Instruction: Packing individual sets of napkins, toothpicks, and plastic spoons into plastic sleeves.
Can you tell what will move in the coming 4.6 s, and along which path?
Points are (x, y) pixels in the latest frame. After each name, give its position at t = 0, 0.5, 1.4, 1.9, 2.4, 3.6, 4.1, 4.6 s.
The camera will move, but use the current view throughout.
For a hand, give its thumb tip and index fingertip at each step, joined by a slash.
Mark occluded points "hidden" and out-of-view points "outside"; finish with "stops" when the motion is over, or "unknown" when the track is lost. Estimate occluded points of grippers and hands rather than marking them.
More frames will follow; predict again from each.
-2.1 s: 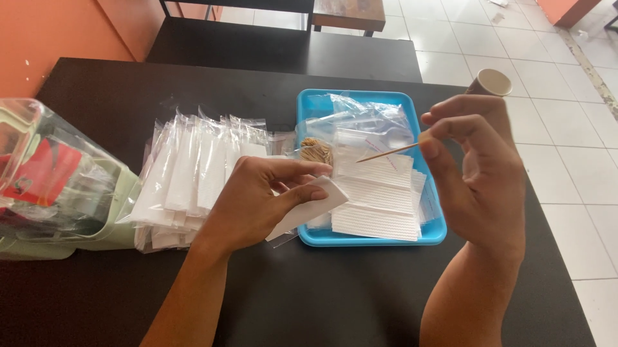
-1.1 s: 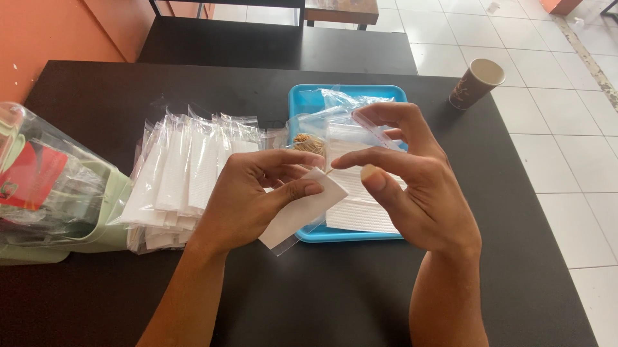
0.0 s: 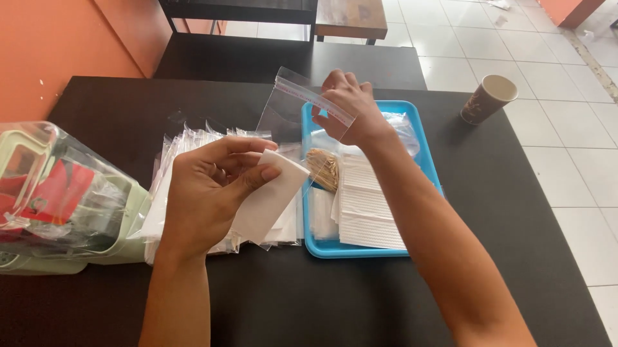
clear plastic sleeve with folded napkin: (273, 188) (269, 187) (269, 189) (296, 196) (320, 206) (330, 212) (332, 209) (336, 209)
clear plastic spoon: hidden hidden (353, 72) (506, 117) (490, 134) (376, 163) (351, 171) (350, 171)
left hand: (277, 168)/(273, 150) (273, 171)/(264, 150) (275, 169)/(267, 150) (304, 175)/(298, 161) (330, 190)/(330, 169) (341, 194)/(339, 172) (338, 186)/(335, 166) (343, 188)/(337, 173)
right hand: (315, 117)/(314, 116) (336, 127)/(322, 121) (362, 51)/(367, 54) (586, 108)/(601, 94) (532, 123)/(566, 117) (376, 160)/(415, 134) (355, 184)/(363, 155) (353, 186)/(359, 160)

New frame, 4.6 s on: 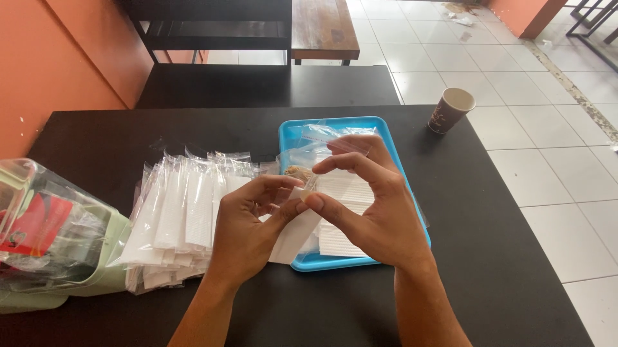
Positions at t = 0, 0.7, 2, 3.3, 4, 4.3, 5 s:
clear plastic sleeve with folded napkin: (299, 220) (300, 198) (248, 158) (144, 207) (146, 201) (146, 213) (146, 213)
clear plastic spoon: (310, 184) hidden (243, 138) hidden hidden hidden hidden
white ribbed paper napkin: (348, 207) (348, 207) (348, 207) (348, 207) (348, 207) (348, 207) (355, 219)
left hand: (307, 200)/(302, 187) (292, 190)/(279, 188) (260, 184)/(249, 167) (196, 210)/(177, 196) (192, 212)/(170, 201) (216, 190)/(195, 181) (288, 218)/(275, 198)
right hand: (309, 197)/(315, 173) (302, 225)/(313, 154) (308, 210)/(316, 184) (325, 198)/(330, 170) (331, 195)/(337, 166) (349, 205)/(348, 179) (348, 207)/(347, 202)

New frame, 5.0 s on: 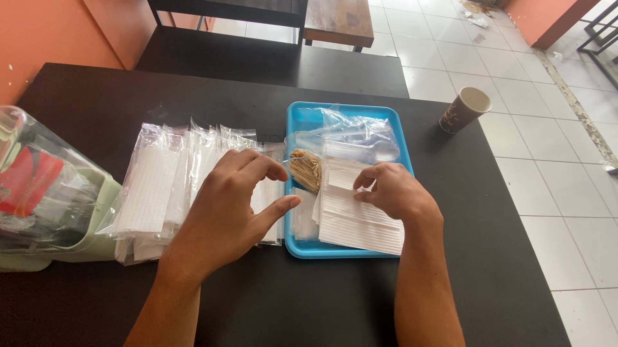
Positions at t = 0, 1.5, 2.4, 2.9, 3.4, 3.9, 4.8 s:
white ribbed paper napkin: (362, 210) (369, 190) (368, 183) (361, 182) (358, 189) (359, 189) (352, 180)
left hand: (298, 202)/(285, 181) (342, 182)/(334, 136) (341, 194)/(343, 163) (333, 172)/(326, 166) (350, 184)/(342, 163) (318, 170)/(314, 161) (333, 174)/(329, 166)
right hand: (354, 197)/(354, 192) (370, 174)/(360, 167) (388, 178)/(377, 163) (417, 196)/(371, 157) (363, 187)/(368, 163) (384, 178)/(387, 167) (369, 187)/(369, 166)

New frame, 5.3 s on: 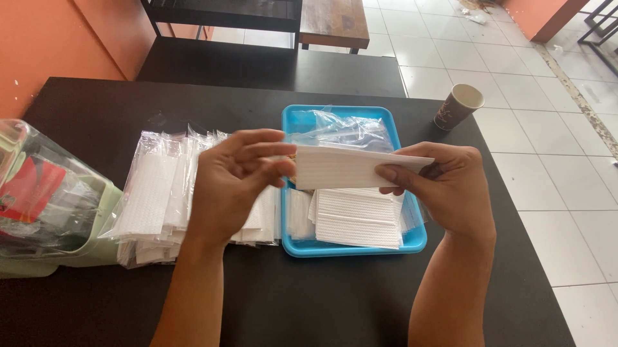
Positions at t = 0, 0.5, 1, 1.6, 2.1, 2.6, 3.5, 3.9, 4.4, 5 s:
white ribbed paper napkin: (359, 168) (378, 154) (382, 154) (381, 156) (395, 162) (361, 154) (396, 252) (387, 249) (369, 222) (373, 223)
empty clear plastic sleeve: hidden hidden hidden (284, 180) (300, 174) (292, 152) (328, 231) (330, 230) (331, 202) (329, 196)
left hand: (292, 164)/(287, 142) (307, 180)/(298, 180) (307, 205)/(293, 192) (306, 190)/(299, 188) (285, 151)/(282, 158) (259, 143)/(258, 143) (329, 185)/(329, 177) (355, 208)/(342, 207) (338, 185)/(334, 182) (336, 183)/(331, 181)
right hand: (381, 173)/(382, 159) (397, 160)/(400, 155) (404, 159)/(407, 151) (401, 158)/(403, 151) (412, 159)/(426, 126) (333, 201)/(345, 145) (366, 217)/(379, 225) (364, 220)/(371, 225) (360, 183)/(360, 184) (354, 181)/(353, 170)

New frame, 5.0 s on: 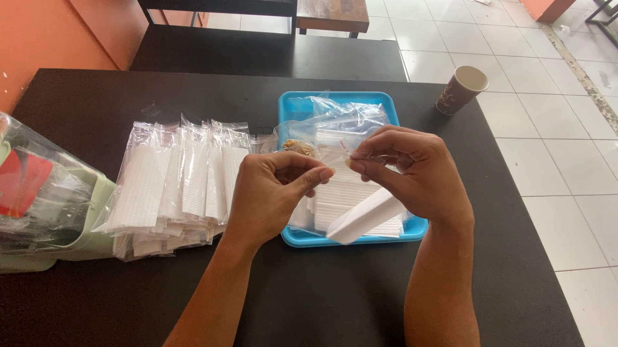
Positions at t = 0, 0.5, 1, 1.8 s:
white ribbed paper napkin: (372, 212) (382, 224) (383, 225) (352, 207)
empty clear plastic sleeve: (326, 185) (309, 158) (312, 164) (341, 209)
left hand: (333, 171)/(328, 169) (303, 149)/(296, 152) (312, 157)/(305, 161) (350, 208)/(349, 210)
right hand: (352, 169)/(351, 158) (394, 231)/(385, 186) (386, 209)/(401, 181) (371, 170)/(368, 166)

